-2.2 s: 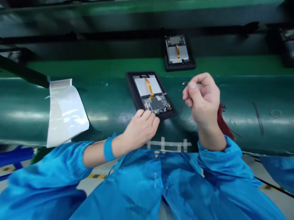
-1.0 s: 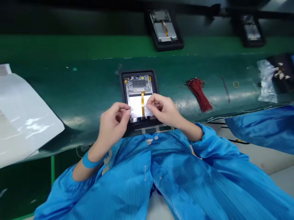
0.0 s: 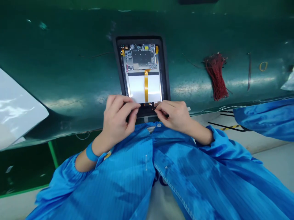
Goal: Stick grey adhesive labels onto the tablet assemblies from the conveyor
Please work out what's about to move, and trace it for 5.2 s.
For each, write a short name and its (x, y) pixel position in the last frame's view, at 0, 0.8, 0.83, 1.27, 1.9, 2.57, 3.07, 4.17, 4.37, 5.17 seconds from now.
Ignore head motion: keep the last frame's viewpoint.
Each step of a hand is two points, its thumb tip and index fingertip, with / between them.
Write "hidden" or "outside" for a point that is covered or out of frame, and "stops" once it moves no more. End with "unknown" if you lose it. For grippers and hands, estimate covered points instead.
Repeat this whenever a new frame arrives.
nearly empty white backing sheet: (18, 110) (18, 110) (18, 110) (18, 110) (18, 110) outside (24, 199) (71, 179) (74, 172) (91, 155)
grey adhesive label: hidden hidden hidden hidden hidden hidden (93, 144) (94, 129) (94, 126) (57, 85)
left hand: (136, 110)/(140, 107) (147, 116)/(152, 111) (148, 115)/(152, 111) (120, 97)/(122, 90) unknown
right hand: (158, 109)/(158, 113) (158, 109)/(157, 112) (158, 110)/(157, 112) (180, 84)/(176, 86) (196, 84)/(192, 86) (95, 110)/(83, 80) (72, 144)/(62, 135) (104, 124)/(99, 122) (116, 122)/(101, 123) (92, 83)/(72, 100)

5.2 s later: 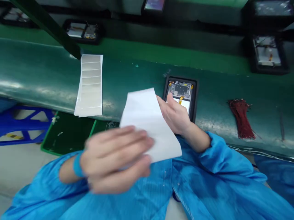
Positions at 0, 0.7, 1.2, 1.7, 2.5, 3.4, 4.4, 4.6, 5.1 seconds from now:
nearly empty white backing sheet: (149, 125) (140, 123) hidden hidden hidden hidden hidden hidden hidden
grey adhesive label: (163, 89) (190, 42) (173, 101) (179, 122) (172, 118) stops
right hand: (166, 92)/(145, 98) (154, 97)/(176, 49) (176, 104)/(179, 102) (184, 119)/(185, 122) (176, 118)/(177, 120) stops

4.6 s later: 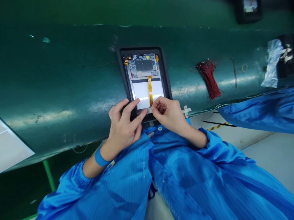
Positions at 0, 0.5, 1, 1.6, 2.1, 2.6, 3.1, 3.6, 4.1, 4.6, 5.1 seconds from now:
open tablet assembly in black tray: (146, 84) (146, 84) (146, 84) (146, 84) (146, 84) (146, 84) (146, 84) (146, 84) (146, 84) (134, 57) outside
grey adhesive label: (147, 111) (147, 111) (149, 111) (149, 111) (149, 111) (149, 111) (149, 111) (149, 111) (149, 111) (131, 81) (143, 40)
thin red and black wire: (104, 65) (104, 65) (104, 65) (104, 65) (142, 71) (168, 76) (187, 79) (192, 72) stops
left hand: (137, 121)/(148, 111) (137, 121)/(146, 111) (139, 120)/(145, 110) (93, 84)/(94, 81) (73, 55)/(63, 57) unknown
right hand: (154, 110)/(154, 112) (153, 110)/(153, 111) (160, 114)/(153, 108) (163, 117)/(160, 112) (166, 116)/(165, 113) (199, 74)/(189, 37) (191, 76)/(191, 70) (198, 81)/(198, 84) (176, 108)/(174, 105) (148, 83)/(144, 87) (128, 22)/(126, 10)

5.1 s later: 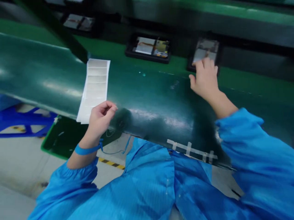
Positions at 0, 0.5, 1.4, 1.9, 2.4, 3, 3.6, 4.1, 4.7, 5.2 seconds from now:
open tablet assembly in black tray: (205, 55) (244, 79) stops
open tablet assembly in black tray: (149, 48) (149, 48) (149, 48) (168, 49) (183, 101) (187, 114) (181, 114) stops
grey adhesive label: (194, 85) (210, 67) stops
left hand: (115, 109)/(114, 111) (45, 119)/(48, 120) (131, 59)/(130, 59) (145, 45)/(142, 47) (178, 127)/(173, 125) (202, 140)/(194, 136) (185, 134)/(183, 134) (169, 137)/(174, 134) (174, 140)/(182, 136) (173, 141)/(183, 139)
right hand: (190, 78)/(192, 72) (184, 127)/(182, 126) (167, 120)/(164, 122) (167, 118)/(164, 118) (234, 119)/(227, 118) (219, 127)/(217, 128) (193, 136)/(193, 139) (189, 136)/(188, 139) stops

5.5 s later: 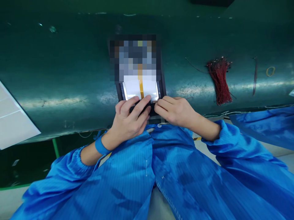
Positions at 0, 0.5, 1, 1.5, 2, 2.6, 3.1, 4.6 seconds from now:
sheet of grey labels: (13, 117) (13, 117) outside outside outside outside outside outside
grey adhesive label: hidden hidden hidden hidden (31, 151) (34, 146) (38, 143) (36, 140)
left hand: (145, 117)/(152, 110) (108, 108)/(103, 93) (15, 129)/outside outside (38, 153)/(27, 145) (31, 149)/(32, 143) (33, 148)/(34, 143) (31, 145)/(30, 141)
right hand: (159, 107)/(159, 110) (168, 109)/(167, 108) (128, 112)/(130, 113) (64, 144)/(52, 135) (42, 138)/(27, 136) (42, 132)/(34, 136) (41, 131)/(37, 133) (43, 134)/(41, 132)

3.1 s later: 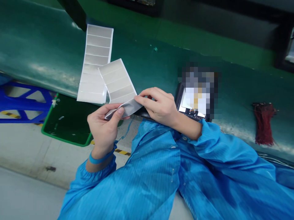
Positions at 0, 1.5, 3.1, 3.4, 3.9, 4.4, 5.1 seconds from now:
sheet of grey labels: (119, 86) (120, 84) (126, 80) stops
grey adhesive label: (130, 106) (130, 104) (195, 112) (189, 110) (187, 110) (187, 109) (189, 111)
right hand: (143, 99)/(134, 101) (141, 102)/(133, 101) (201, 110)/(201, 114) (193, 108)/(193, 112) (193, 109)/(192, 112) (192, 110)/(192, 113) (197, 119)/(193, 112)

